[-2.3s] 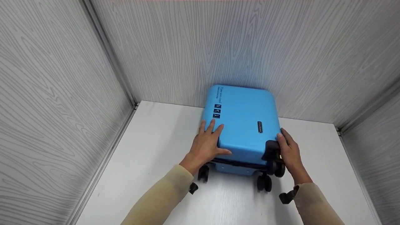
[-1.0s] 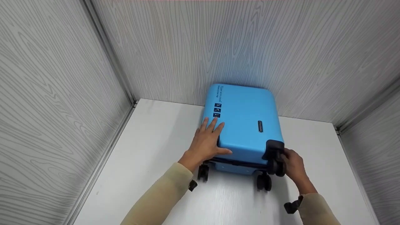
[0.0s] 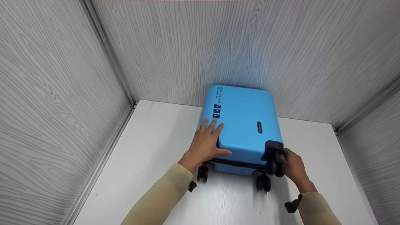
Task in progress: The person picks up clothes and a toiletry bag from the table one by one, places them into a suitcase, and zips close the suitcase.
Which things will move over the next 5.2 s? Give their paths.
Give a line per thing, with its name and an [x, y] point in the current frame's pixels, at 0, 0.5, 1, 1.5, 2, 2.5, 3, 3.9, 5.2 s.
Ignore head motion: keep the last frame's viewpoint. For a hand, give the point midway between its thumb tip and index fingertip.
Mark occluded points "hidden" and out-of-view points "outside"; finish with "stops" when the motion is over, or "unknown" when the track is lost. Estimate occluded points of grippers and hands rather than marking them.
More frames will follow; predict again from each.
right hand: [276, 151] [277, 154] [277, 153] [278, 157] [277, 161] [277, 164] [275, 167] [276, 166] [274, 168]

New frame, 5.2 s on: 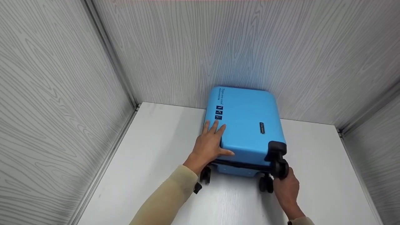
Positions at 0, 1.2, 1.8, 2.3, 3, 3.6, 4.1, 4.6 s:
metal suitcase zipper pull: hidden hidden [261, 172] [257, 171] [251, 170] [247, 169] [243, 169] [241, 169]
right hand: [277, 169] [264, 172] [259, 171] [255, 170] [249, 170] [245, 169] [241, 168] [240, 169]

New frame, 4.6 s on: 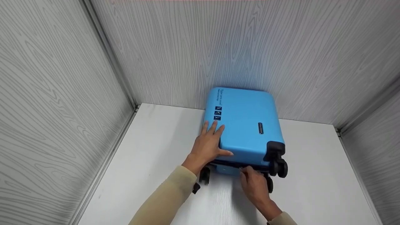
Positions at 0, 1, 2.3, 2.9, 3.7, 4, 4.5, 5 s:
metal suitcase zipper pull: [241, 169] [234, 168] [226, 167] stops
right hand: [239, 169] [233, 168] [223, 168] [222, 168] [229, 166] [240, 157] [253, 140] [254, 140]

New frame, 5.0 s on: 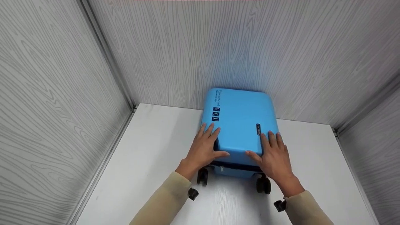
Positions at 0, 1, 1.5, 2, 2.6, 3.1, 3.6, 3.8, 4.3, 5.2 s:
metal suitcase zipper pull: [222, 169] [222, 169] [222, 169] [223, 168] [223, 167] [223, 167] [222, 167] [221, 167] [218, 166] [211, 165]
left hand: [221, 137] [193, 155] [217, 167] [222, 167] [220, 166] [220, 166] [219, 167] [218, 168] [215, 166] [205, 162]

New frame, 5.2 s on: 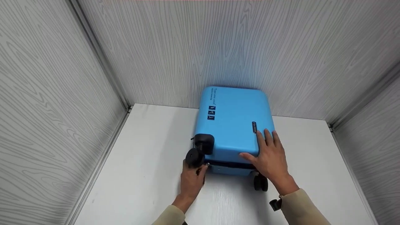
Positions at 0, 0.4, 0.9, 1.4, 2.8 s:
metal suitcase zipper pull: [208, 164] [193, 163] [191, 156] [191, 151] [192, 143]
left hand: [202, 162] [193, 159] [187, 154] [186, 149] [189, 140]

